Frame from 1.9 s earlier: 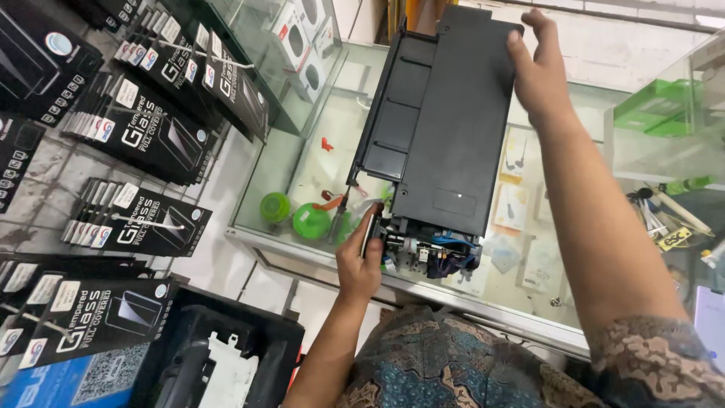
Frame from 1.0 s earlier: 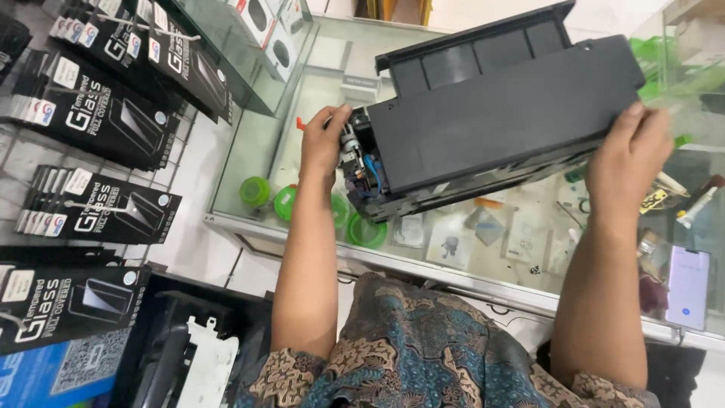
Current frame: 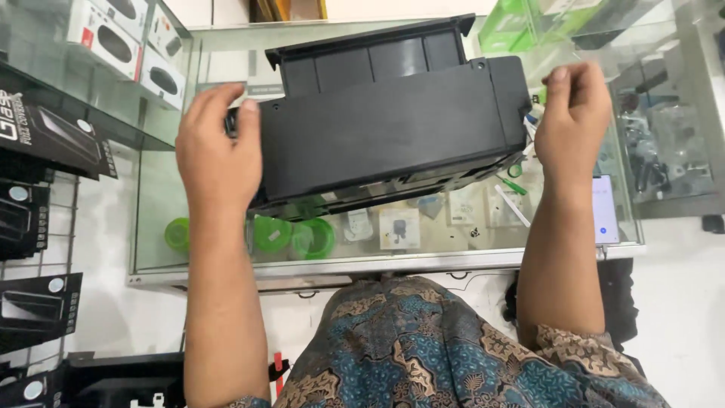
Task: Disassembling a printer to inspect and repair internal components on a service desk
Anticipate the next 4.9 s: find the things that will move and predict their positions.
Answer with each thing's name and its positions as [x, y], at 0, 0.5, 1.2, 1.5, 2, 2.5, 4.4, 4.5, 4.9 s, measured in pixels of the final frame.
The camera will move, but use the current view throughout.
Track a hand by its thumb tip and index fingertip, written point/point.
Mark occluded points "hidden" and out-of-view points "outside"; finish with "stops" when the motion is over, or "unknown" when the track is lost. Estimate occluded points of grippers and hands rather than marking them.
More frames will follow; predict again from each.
black printer: [379, 127] [386, 126] [388, 123] [391, 122] [398, 123] [397, 128] hidden [391, 125] [388, 123]
left hand: [247, 104]/[243, 89] [288, 97]/[275, 103] [296, 92]/[278, 102] [288, 93]/[279, 104] [291, 88]/[280, 107] [291, 90]/[288, 112] unknown
right hand: [565, 68]/[552, 83] [502, 70]/[486, 58] [504, 65]/[485, 55] [529, 63]/[511, 49] [417, 175]/[436, 151] [416, 173]/[428, 155] unknown

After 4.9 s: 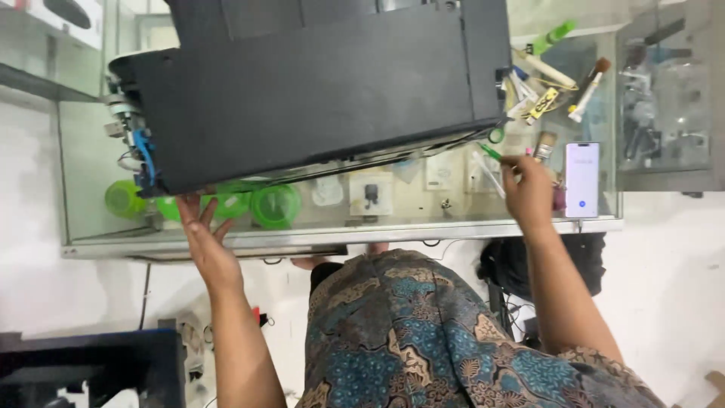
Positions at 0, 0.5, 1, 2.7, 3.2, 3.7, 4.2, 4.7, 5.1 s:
black printer: [317, 91] [317, 91] [317, 91] [359, 84] [356, 90] [353, 96] [330, 91] [324, 96] [326, 98]
flat metal pry tool: [489, 176] [476, 165] [483, 206] [28, 193] outside outside outside outside outside
left hand: [191, 224]/[177, 199] [211, 222]/[194, 195] [252, 254]/[252, 243] [70, 143]/[117, 155] [96, 151]/[138, 165] [82, 150]/[124, 169] [108, 135]/[148, 164] [100, 133]/[140, 160] [2, 147]/[54, 169]
right hand: [503, 168]/[501, 159] [483, 174]/[487, 169] [496, 191]/[495, 182] [449, 29]/[450, 53] unknown

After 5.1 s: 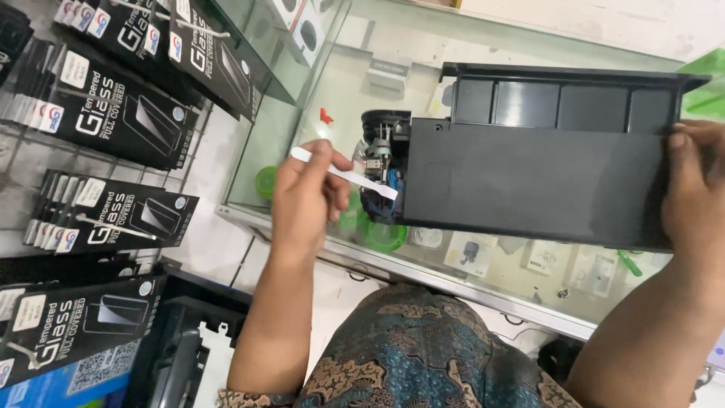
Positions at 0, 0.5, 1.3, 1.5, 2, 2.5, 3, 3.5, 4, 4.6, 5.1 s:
black printer: [532, 170] [514, 172] [507, 184] [508, 188] [517, 189] [526, 183] [532, 182] [544, 180] [555, 180] [550, 195] [559, 188]
flat metal pry tool: [343, 173] [380, 257] [406, 238] [407, 245] [426, 241] [428, 239] [428, 233] [429, 236] [424, 234] [406, 247] [470, 250]
left hand: [324, 144]/[345, 169] [352, 282]/[366, 258] [398, 254]/[412, 249] [401, 262]/[415, 258] [423, 252]/[434, 250] [428, 253]/[441, 256] [426, 249]/[440, 252] [426, 246]/[445, 261] [424, 246]/[434, 259] [404, 258]/[411, 269] [457, 256]/[464, 268]
right hand: [683, 139]/[681, 136] [537, 230]/[542, 131] [505, 241]/[493, 152] [504, 240]/[493, 154] [508, 244]/[494, 159] [507, 240]/[494, 156] [508, 240]/[496, 154] [506, 238]/[496, 152] [503, 242]/[495, 155] [496, 254]/[490, 169] [507, 255]/[494, 175]

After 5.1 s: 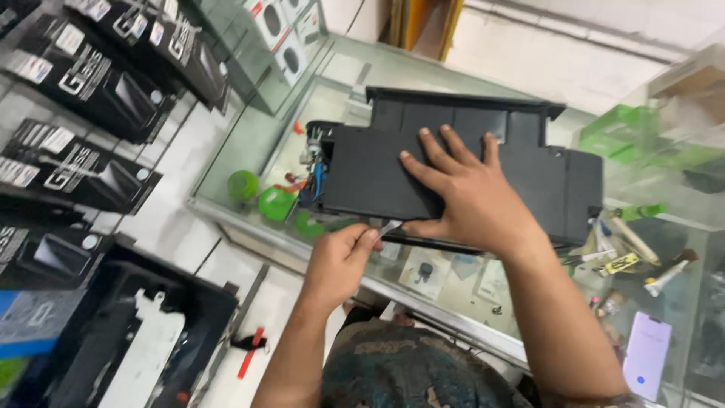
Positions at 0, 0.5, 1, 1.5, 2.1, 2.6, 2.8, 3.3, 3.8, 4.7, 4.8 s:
flat metal pry tool: [384, 230] [396, 227] [391, 230] [393, 231] [391, 234] [392, 235] [385, 237] [469, 286] [441, 244] [436, 250] [438, 250]
left hand: [371, 233]/[379, 247] [390, 234]/[405, 251] [392, 236]/[405, 249] [391, 238]/[405, 250] [389, 242]/[403, 251] [390, 243]/[404, 253] [380, 244]/[399, 244] [467, 300]/[482, 308] [436, 258]/[449, 260] [430, 264]/[443, 267] [435, 265]/[448, 265]
right hand: [411, 233]/[402, 161] [409, 230]/[398, 152] [406, 231]/[400, 152] [408, 232]/[402, 151] [407, 234]/[402, 152] [477, 199]/[465, 150] [476, 198]/[465, 153] [470, 189]/[462, 148] [484, 250]/[471, 161] [528, 253]/[509, 169] [530, 252]/[510, 167]

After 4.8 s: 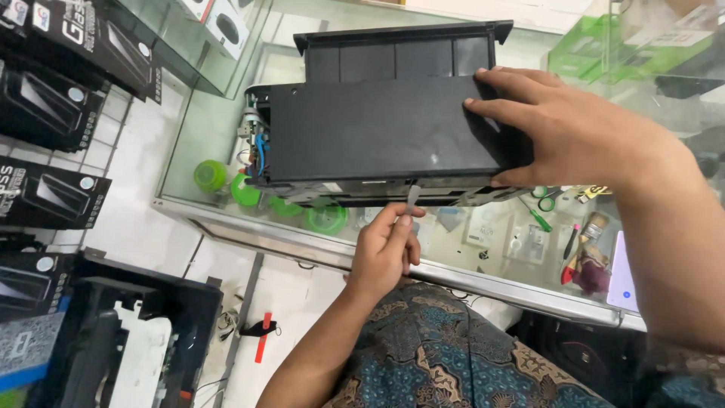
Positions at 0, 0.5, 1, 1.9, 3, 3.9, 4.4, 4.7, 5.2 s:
black printer: [399, 122] [398, 121] [399, 120] [400, 116] [404, 116] [404, 124] [416, 124] stops
flat metal pry tool: [410, 203] [416, 195] [422, 192] [431, 192] [437, 181] [440, 217] [401, 226] [419, 238] [382, 224]
left hand: [408, 219]/[422, 217] [415, 209]/[429, 206] [425, 202]/[443, 198] [434, 197]/[455, 210] [440, 186]/[449, 210] [442, 230]/[462, 218] [417, 223]/[421, 194] [430, 232]/[421, 189] [416, 226]/[411, 187]
right hand: [503, 188]/[469, 99] [505, 185]/[471, 99] [503, 183]/[473, 99] [490, 187]/[468, 100] [497, 183]/[471, 98] [496, 182]/[473, 98] [521, 190]/[553, 141] [524, 180]/[538, 162] [523, 181]/[533, 168]

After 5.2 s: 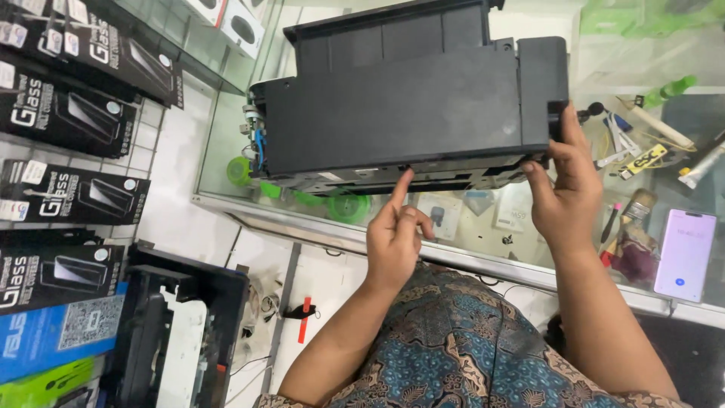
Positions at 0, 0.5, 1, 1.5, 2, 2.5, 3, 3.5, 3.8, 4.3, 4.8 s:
black printer: [408, 104] [409, 104] [382, 113] [385, 111] [382, 113] [384, 112] [388, 112] [395, 108] [395, 104] [402, 99] [394, 114]
flat metal pry tool: [379, 211] [349, 200] [329, 185] [324, 183] [301, 183] [302, 181] [305, 182] [308, 183] [303, 179] [306, 177] [308, 200]
left hand: [414, 212]/[409, 173] [350, 214]/[352, 198] [327, 198]/[337, 183] [321, 196]/[328, 181] [296, 186]/[313, 181] [303, 183]/[318, 188] [308, 176]/[322, 192] [307, 195]/[326, 208] [302, 191]/[318, 212] [305, 192]/[321, 213] [308, 218]/[326, 232]
right hand: [530, 159]/[540, 145] [508, 159]/[531, 121] [392, 182]/[377, 81] [389, 180]/[378, 85] [391, 175]/[380, 84] [388, 178]/[380, 88] [389, 179]/[378, 88] [390, 180]/[376, 88] [391, 178]/[376, 91] [390, 176]/[378, 89] [391, 187]/[375, 99]

